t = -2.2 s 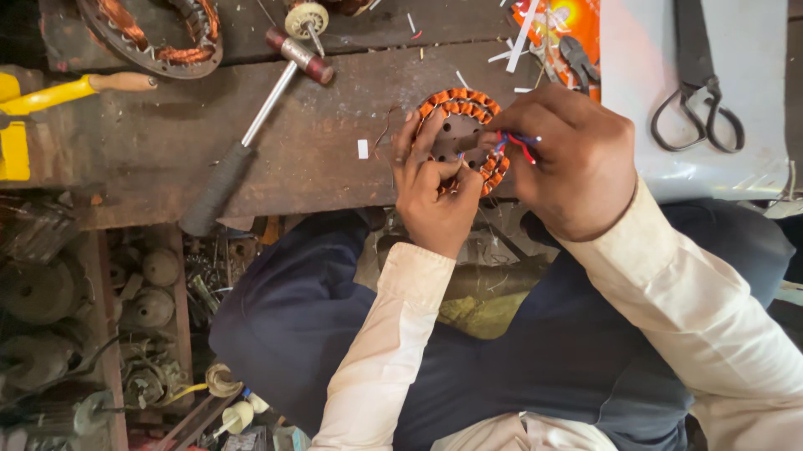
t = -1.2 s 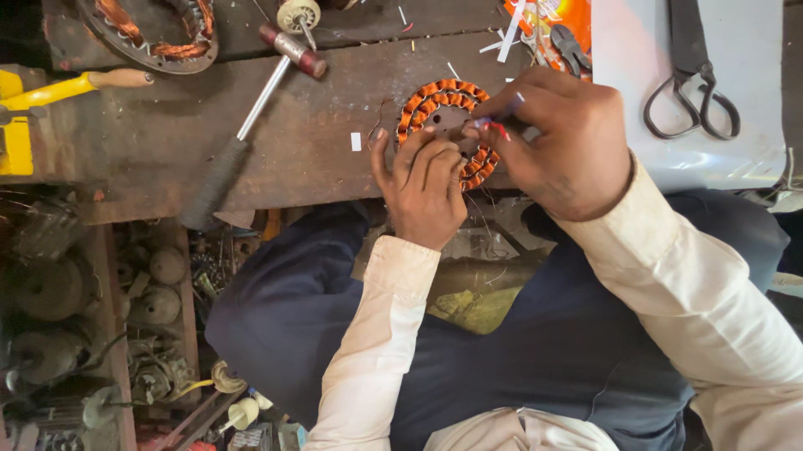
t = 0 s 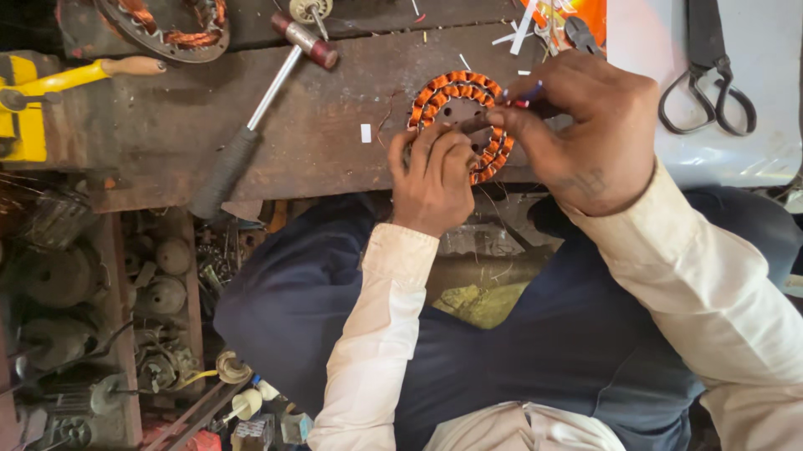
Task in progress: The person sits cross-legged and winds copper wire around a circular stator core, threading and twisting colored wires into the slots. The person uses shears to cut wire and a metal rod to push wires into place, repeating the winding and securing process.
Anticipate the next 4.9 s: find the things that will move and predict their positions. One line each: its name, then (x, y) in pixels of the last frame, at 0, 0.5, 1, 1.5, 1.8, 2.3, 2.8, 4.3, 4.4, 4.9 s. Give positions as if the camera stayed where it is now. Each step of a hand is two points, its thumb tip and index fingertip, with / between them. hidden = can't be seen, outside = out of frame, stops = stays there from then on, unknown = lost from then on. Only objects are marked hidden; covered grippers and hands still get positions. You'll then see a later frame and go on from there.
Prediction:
round stator with copper coils and colored lead wires: (460, 127) (462, 129) (464, 130) (470, 132) (469, 140) (463, 132) (471, 131) (470, 120) (468, 120) (463, 125)
left hand: (466, 152)/(464, 148) (472, 152)/(467, 150) (470, 150)/(469, 146) (474, 154)/(470, 151) (468, 153)/(463, 156) (466, 153)/(463, 148) (458, 149)/(449, 147) (426, 140)/(409, 139) (385, 131)/(367, 127) (454, 146)/(433, 114)
right hand: (504, 114)/(515, 100) (497, 114)/(510, 101) (502, 103)/(521, 94) (497, 108)/(511, 100) (491, 107)/(508, 91) (499, 123)/(506, 117) (518, 144)/(534, 120) (472, 145)/(473, 131) (470, 145)/(474, 128) (472, 142)/(480, 127)

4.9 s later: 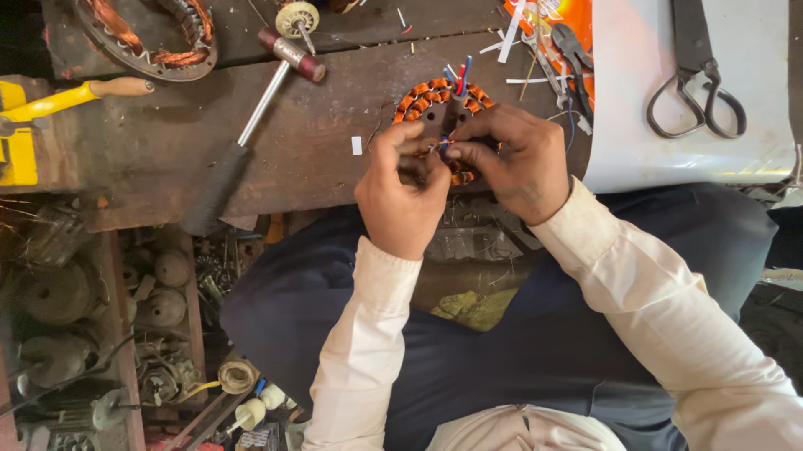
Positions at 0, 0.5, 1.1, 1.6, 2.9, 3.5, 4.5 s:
left hand: (438, 153)/(415, 123) (430, 158)/(411, 125) (440, 149)/(425, 118) (420, 160)/(412, 138) (471, 172)/(467, 143) (482, 160)/(469, 172) (487, 163)/(479, 165)
right hand: (456, 149)/(462, 135) (470, 138)/(474, 125) (481, 130)/(493, 121) (456, 177)/(462, 142) (498, 157)/(497, 144) (507, 157)/(513, 150) (517, 145)/(526, 154)

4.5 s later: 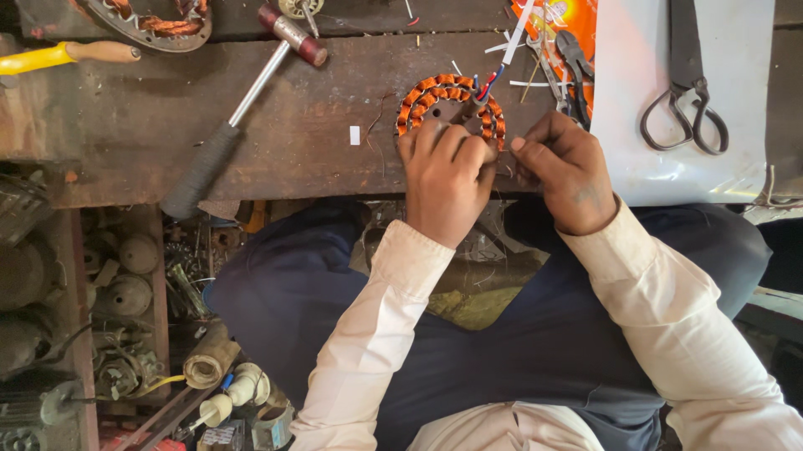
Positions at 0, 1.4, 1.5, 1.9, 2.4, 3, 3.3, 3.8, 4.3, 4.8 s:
left hand: (490, 160)/(484, 161) (462, 148)/(469, 127) (458, 152)/(466, 129) (475, 174)/(485, 149) (487, 164)/(488, 156) (493, 166)/(501, 137) (497, 166)/(504, 141) (500, 160)/(500, 144) (498, 165)/(506, 138) (489, 158)/(500, 133)
right hand: (520, 143)/(529, 153) (499, 180)/(495, 160) (493, 188)/(483, 167) (509, 167)/(510, 159) (517, 151)/(522, 148) (526, 134)/(532, 145) (530, 130)/(528, 164) (557, 140)/(543, 114) (536, 137)/(545, 142) (519, 149)/(519, 138)

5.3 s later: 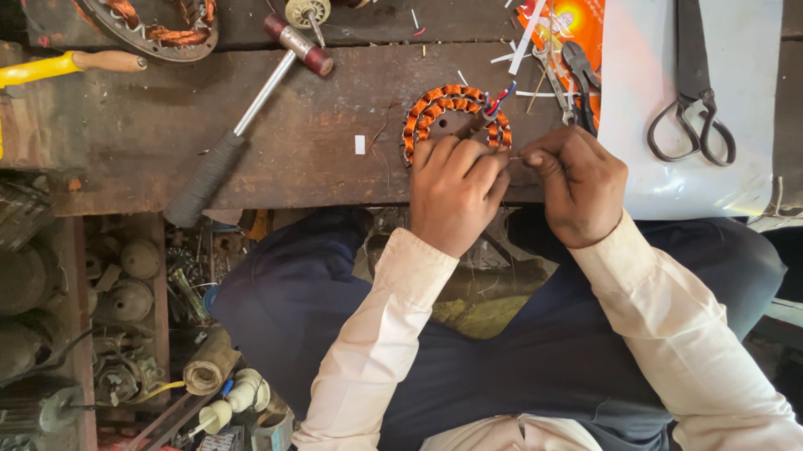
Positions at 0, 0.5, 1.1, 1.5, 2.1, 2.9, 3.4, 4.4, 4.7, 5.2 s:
left hand: (506, 169)/(503, 160) (499, 177)/(510, 140) (504, 172)/(505, 161) (490, 189)/(478, 158) (445, 206)/(453, 173) (478, 199)/(480, 175) (502, 185)/(502, 175) (497, 179)/(512, 158) (498, 171)/(507, 159) (492, 179)/(504, 158)
right hand: (534, 148)/(537, 155) (533, 145)/(543, 157) (537, 140)/(538, 166) (540, 138)/(537, 164) (506, 187)/(510, 173) (510, 174)/(513, 166) (524, 171)/(528, 169) (536, 149)/(537, 185) (594, 132)/(578, 164) (529, 166)/(529, 162)

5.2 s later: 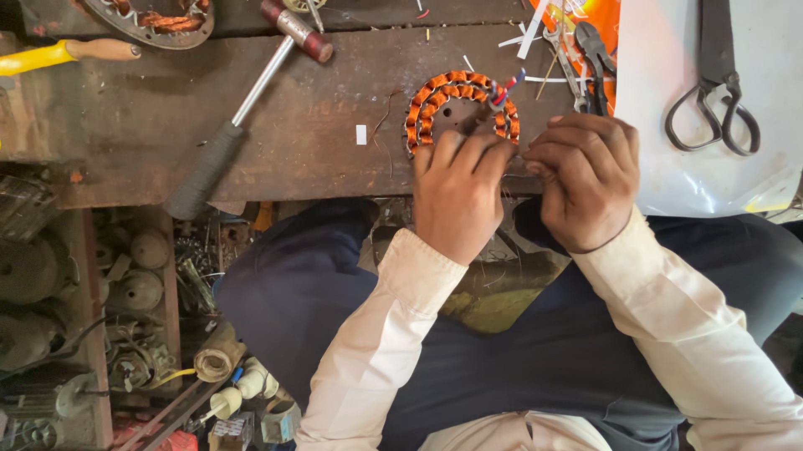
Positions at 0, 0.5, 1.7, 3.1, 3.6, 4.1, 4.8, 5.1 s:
left hand: (496, 169)/(508, 147) (510, 168)/(500, 165) (514, 164)/(513, 170) (443, 202)/(441, 178) (449, 202)/(446, 155) (477, 189)/(487, 159) (505, 170)/(495, 176) (504, 169)/(511, 161)
right hand: (534, 156)/(534, 151) (539, 151)/(543, 153) (546, 147)/(541, 170) (508, 181)/(518, 178) (476, 220)/(453, 195) (503, 183)/(509, 173) (528, 165)/(528, 169) (530, 158)/(529, 167)

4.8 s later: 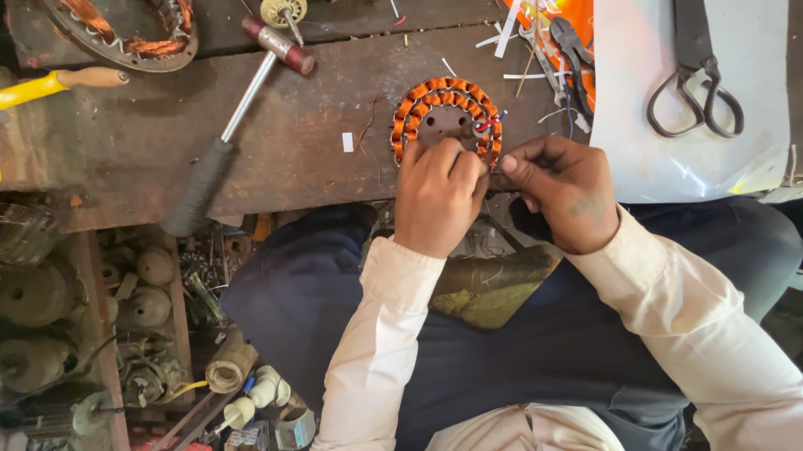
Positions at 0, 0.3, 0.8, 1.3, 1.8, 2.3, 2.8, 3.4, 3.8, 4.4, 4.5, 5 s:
left hand: (484, 170)/(473, 176) (482, 169)/(487, 161) (487, 173)/(491, 152) (486, 172)/(477, 179) (468, 172)/(479, 148) (478, 173)/(489, 150) (483, 167)/(475, 172) (491, 183)/(484, 173) (388, 203)/(380, 195) (474, 232)/(469, 226) (481, 228)/(475, 224) (479, 218)/(473, 212)
right hand: (507, 163)/(509, 167) (508, 156)/(509, 165) (512, 144)/(513, 176) (512, 147)/(512, 180) (508, 173)/(509, 142) (507, 159)/(516, 161) (506, 163)/(514, 163) (529, 142)/(538, 160) (526, 139)/(532, 140) (510, 235)/(504, 222) (501, 234)/(496, 223) (495, 237)/(498, 235)

